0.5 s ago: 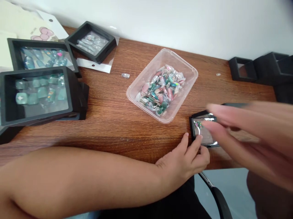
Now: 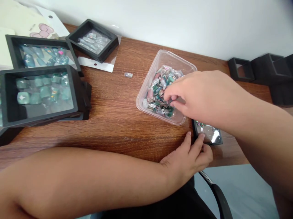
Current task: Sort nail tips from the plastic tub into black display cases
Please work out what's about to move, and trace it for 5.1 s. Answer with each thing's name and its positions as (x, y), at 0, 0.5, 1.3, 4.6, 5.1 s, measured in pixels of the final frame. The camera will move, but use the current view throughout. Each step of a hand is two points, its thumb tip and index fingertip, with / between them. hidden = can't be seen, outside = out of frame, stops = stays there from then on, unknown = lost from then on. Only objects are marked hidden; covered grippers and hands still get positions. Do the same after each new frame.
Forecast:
right hand: (170, 99)/(174, 103) (173, 98)/(168, 105) (182, 96)/(178, 102) (169, 112)/(176, 118) (174, 116)/(179, 117)

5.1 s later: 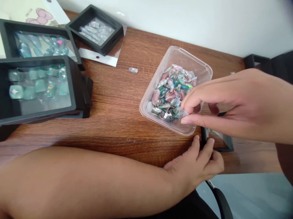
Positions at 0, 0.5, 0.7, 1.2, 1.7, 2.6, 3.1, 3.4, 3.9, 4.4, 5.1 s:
dark teal shiny nail tip: (183, 113) (194, 113) (192, 113) (188, 108) (182, 111) hidden hidden hidden hidden hidden hidden
long green nail tip: hidden hidden hidden hidden hidden hidden (177, 100) (199, 96) (200, 102) (200, 96) (199, 89)
right hand: (185, 119)/(190, 120) (193, 112)/(195, 113) (194, 106)/(193, 109) (192, 104)/(186, 102) (197, 106)/(193, 116) (180, 106)/(180, 110) (185, 101)/(185, 101) (204, 99)/(199, 100) (202, 106)/(208, 109) unknown

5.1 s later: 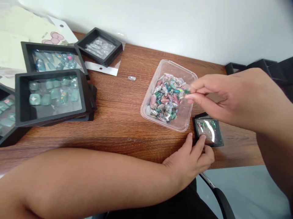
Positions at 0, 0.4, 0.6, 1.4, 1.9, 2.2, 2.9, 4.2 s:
long green nail tip: (187, 92) (198, 99) (264, 134) (281, 189) (258, 178) (252, 174) (251, 164) (261, 132)
green almond nail tip: hidden hidden (284, 133) (287, 185) (273, 183) (260, 177) (264, 171) (236, 147)
left hand: (200, 164)/(208, 155) (198, 163)/(208, 155) (209, 174)/(218, 162) outside (254, 186)/(270, 171) (252, 190)/(259, 179) (239, 174)/(245, 170) unknown
right hand: (194, 94)/(194, 96) (203, 103)/(204, 107) (255, 141)/(265, 146) outside/(274, 195) (284, 205)/(246, 182) (256, 192)/(228, 174) (259, 180)/(248, 182) (241, 152)/(233, 156)

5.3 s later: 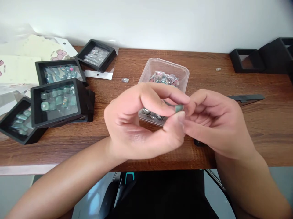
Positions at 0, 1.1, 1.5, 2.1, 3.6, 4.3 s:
long green nail tip: (179, 108) (188, 110) (193, 111) (198, 102) (189, 103) (189, 106)
left hand: (191, 115)/(175, 122) (171, 108)/(186, 119) (192, 122)/(188, 110) (164, 101)/(173, 95) (186, 108)/(183, 107) (183, 120)/(189, 113)
right hand: (176, 123)/(189, 120) (186, 111)/(179, 110) unknown

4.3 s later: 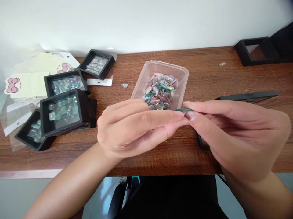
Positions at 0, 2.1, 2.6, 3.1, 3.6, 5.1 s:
long green nail tip: (184, 111) hidden outside (240, 118) (224, 127) (221, 118)
left hand: (179, 126)/(184, 119) (142, 98)/(160, 91) (161, 105)/(180, 94) (186, 156)/(209, 160) (206, 166)/(213, 165) (202, 160)/(226, 160)

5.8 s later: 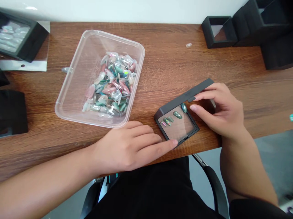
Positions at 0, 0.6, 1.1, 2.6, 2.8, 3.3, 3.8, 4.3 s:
black hinged display case: (179, 116) (178, 119) (177, 120) (177, 120) (177, 120) (176, 113) (175, 126) (176, 124)
long green nail tip: (184, 108) (181, 111) (182, 116) stops
green almond nail tip: hidden hidden hidden (162, 194) (206, 206) (182, 161) (172, 143) (169, 146)
left hand: (156, 147)/(174, 143) (154, 141)/(165, 137) (149, 152)/(165, 145) unknown
right hand: (190, 108)/(191, 103) (186, 115)/(182, 114) (192, 110)/(189, 109) (159, 183)/(158, 193) unknown

